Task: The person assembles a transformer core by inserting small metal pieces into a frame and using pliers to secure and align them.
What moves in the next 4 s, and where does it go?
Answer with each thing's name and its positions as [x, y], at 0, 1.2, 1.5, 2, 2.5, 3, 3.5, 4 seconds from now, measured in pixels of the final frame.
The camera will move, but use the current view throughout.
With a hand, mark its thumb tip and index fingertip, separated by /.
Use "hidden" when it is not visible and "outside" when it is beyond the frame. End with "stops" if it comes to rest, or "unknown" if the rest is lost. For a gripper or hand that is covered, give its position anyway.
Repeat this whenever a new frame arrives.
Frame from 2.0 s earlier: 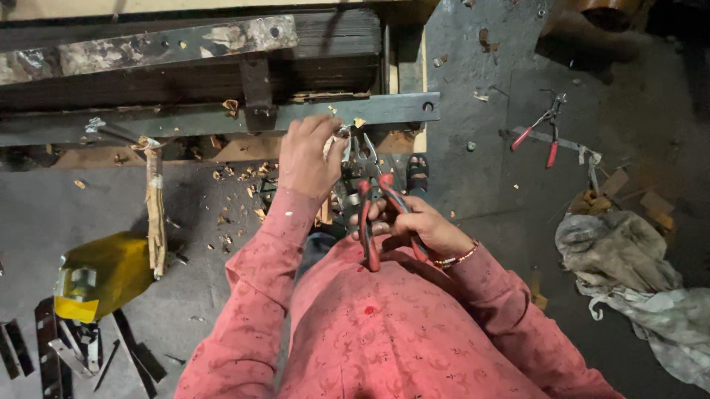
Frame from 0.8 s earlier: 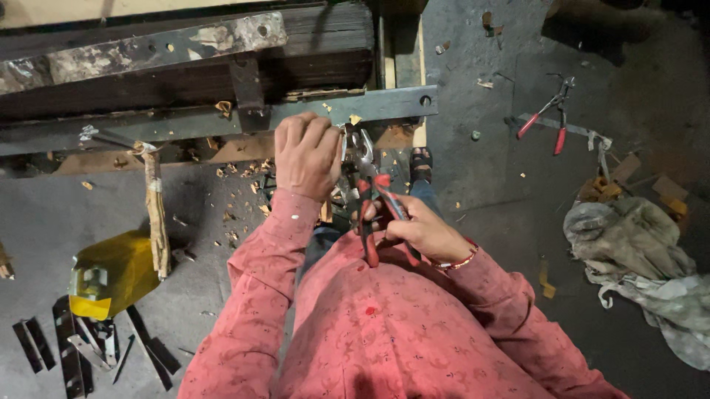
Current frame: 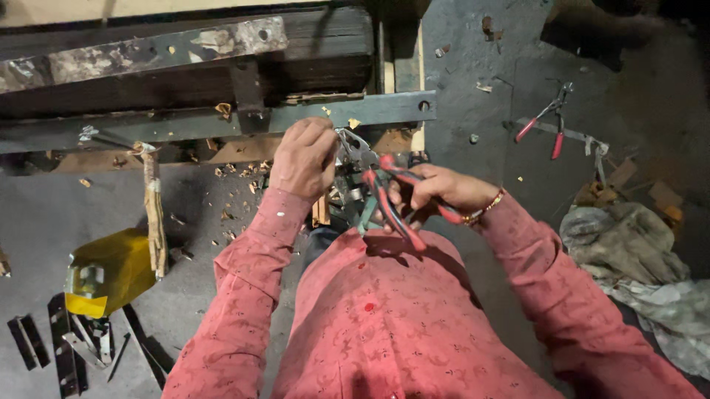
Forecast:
red and black combination pliers: [376, 168] [393, 228] [400, 190] [384, 171] [382, 171] [381, 182] stops
left hand: [333, 155]/[333, 140] [334, 143]/[331, 131] [338, 150]/[337, 137] [327, 157]/[336, 134] [327, 160]/[337, 137] [323, 156]/[332, 138] [324, 148]/[320, 140] [341, 141]/[331, 141]
right hand: [416, 204]/[398, 202] [425, 254]/[404, 230] [419, 230]/[404, 223] [422, 203]/[405, 202] [427, 202]/[395, 190] [419, 224]/[373, 190] [411, 222]/[377, 206] [405, 219]/[380, 203]

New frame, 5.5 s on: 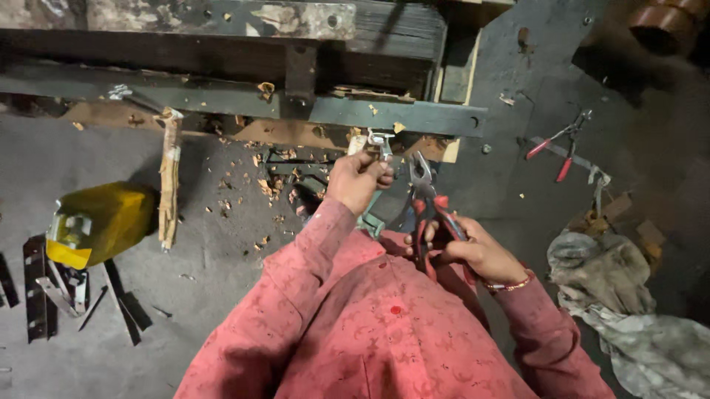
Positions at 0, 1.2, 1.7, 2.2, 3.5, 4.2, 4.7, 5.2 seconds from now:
red and black combination pliers: [428, 202] [395, 200] [394, 199] [396, 196] [397, 200] [394, 197] [394, 202] [391, 205]
small bent silver metal strip: [383, 143] [391, 146] [391, 146] [391, 146] [391, 146] [393, 146] [397, 149] [396, 152]
left hand: [383, 166]/[390, 166] [388, 198]/[383, 188] [387, 196]/[388, 187] [390, 193]/[385, 186] [390, 212]/[383, 214] [388, 209]/[383, 214] [385, 212]/[384, 206] [385, 216]/[377, 216]
right hand: [443, 254]/[431, 243] [401, 253]/[385, 225] [411, 246]/[394, 220] [423, 234]/[395, 209] [415, 240]/[388, 208] [407, 245]/[387, 211] [397, 248]/[387, 214] [399, 253]/[378, 219]

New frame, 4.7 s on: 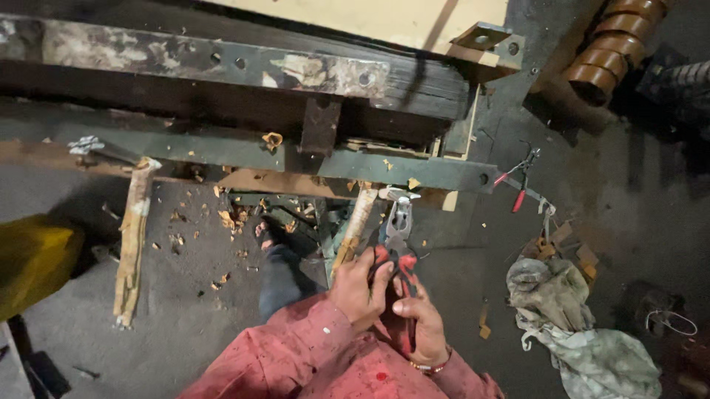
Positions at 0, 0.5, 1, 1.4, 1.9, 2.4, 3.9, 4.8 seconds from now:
red and black combination pliers: [395, 253] [393, 258] [392, 260] [394, 258] [390, 257] [387, 260] [395, 268] [403, 265]
small bent silver metal strip: [401, 199] [401, 203] [398, 203] [401, 202] [397, 201] [394, 203] [387, 210] [401, 209]
left hand: [387, 266]/[383, 257] [389, 271]/[377, 268] [386, 278]/[376, 267] [394, 273]/[386, 268] [387, 272]/[387, 276] [386, 271]/[387, 283] [403, 276]/[395, 283] [397, 275]/[387, 277]
right hand: [401, 305]/[385, 263] [403, 312]/[377, 270] [406, 317]/[387, 282] [395, 301]/[382, 279] [392, 307]/[387, 284] [390, 311]/[383, 284] [399, 318]/[377, 277] [418, 324]/[404, 309]

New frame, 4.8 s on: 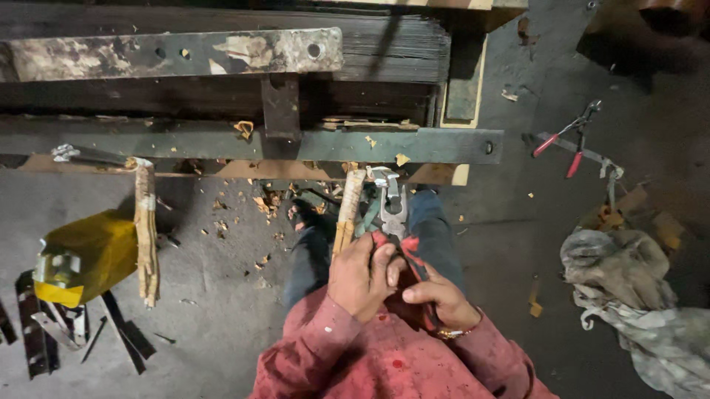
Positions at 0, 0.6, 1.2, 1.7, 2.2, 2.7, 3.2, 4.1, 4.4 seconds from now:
red and black combination pliers: [395, 237] [395, 233] [396, 231] [409, 233] [405, 230] [408, 232] [408, 233] stops
small bent silver metal strip: [385, 178] [387, 175] [382, 175] [400, 175] stops
left hand: [387, 247]/[381, 249] [387, 241]/[380, 241] [392, 235]/[388, 238] [399, 240]/[385, 239] [399, 233]/[394, 238] [401, 235]/[394, 242] [396, 229]/[397, 246] [395, 226]/[419, 239] [402, 243]/[405, 232]
right hand: [410, 297]/[396, 282] [405, 284]/[400, 278] [423, 263]/[414, 281] [431, 260]/[426, 283] [428, 266]/[425, 284] [434, 254]/[434, 280] [439, 257]/[434, 279] [439, 266]/[429, 286] [429, 268]/[420, 287]

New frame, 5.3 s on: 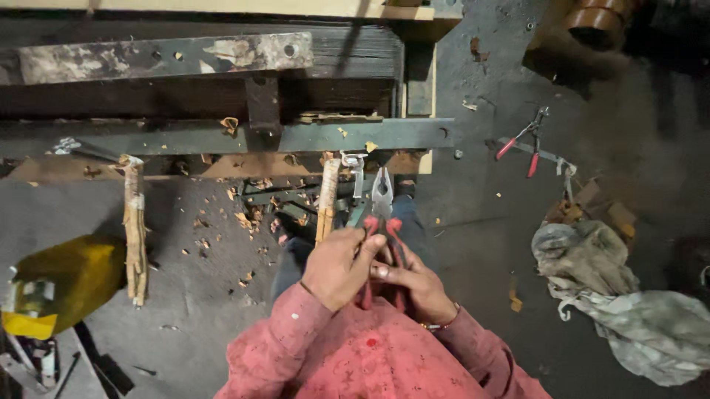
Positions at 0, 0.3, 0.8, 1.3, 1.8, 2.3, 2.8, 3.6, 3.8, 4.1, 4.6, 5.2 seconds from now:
red and black combination pliers: [382, 222] [431, 215] [449, 224] [445, 221] [436, 219] [402, 221] [399, 207] [410, 203] [419, 199] [418, 192] [403, 218] [387, 226]
small bent silver metal strip: [356, 170] [365, 172] [365, 176] [362, 173] [369, 169] [361, 162] [373, 171] [378, 174] [376, 178] [368, 177] [367, 175] [357, 179]
left hand: [379, 235]/[367, 249] [346, 174]/[359, 180] [354, 174]/[356, 178] [358, 192]/[356, 186] [364, 186]/[372, 185] [366, 179]/[370, 181] [363, 171]/[365, 149] [365, 172]/[370, 157] [364, 171]/[367, 150] [354, 168]/[360, 150] [347, 172]/[356, 157] [356, 211]/[354, 206]
right hand: [383, 268]/[372, 226] [423, 267]/[418, 223] [439, 271]/[428, 242] [434, 267]/[426, 234] [430, 269]/[426, 237] [408, 273]/[400, 248] [417, 257]/[396, 223] [441, 249]/[404, 223] [456, 238]/[410, 207] [463, 228]/[406, 195] [435, 263]/[408, 247] [420, 280]/[397, 258]

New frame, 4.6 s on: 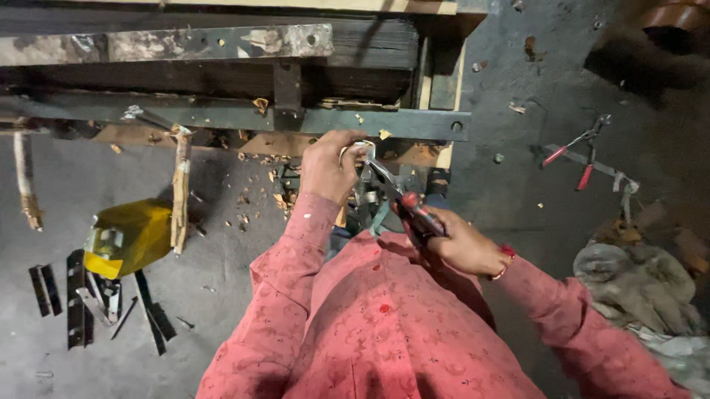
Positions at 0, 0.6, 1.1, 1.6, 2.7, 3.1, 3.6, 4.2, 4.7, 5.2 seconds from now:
red and black combination pliers: [404, 201] [386, 205] [366, 211] [367, 206] [364, 208] [369, 212] [368, 212] [368, 217] [370, 221] [367, 213]
small bent silver metal strip: [367, 152] [362, 159] [359, 156] [361, 152] [361, 158] [367, 160] [371, 159] [374, 166] [384, 174] [376, 167]
left hand: [351, 149]/[360, 136] [358, 189]/[359, 186] [360, 199]/[354, 196] [360, 195]/[356, 193] [350, 221]/[347, 211] [357, 223]/[354, 214] [360, 221]/[356, 218] [360, 222]/[357, 214] [360, 223]/[362, 216] [358, 218]/[355, 217]
right hand: [430, 247]/[406, 230] [410, 260]/[392, 237] [378, 269]/[360, 232] [375, 268]/[361, 226] [382, 253]/[368, 240] [385, 247]/[379, 245] [378, 249]/[376, 252] [371, 257]/[368, 252] [365, 263]/[365, 261] [371, 257]/[366, 252]

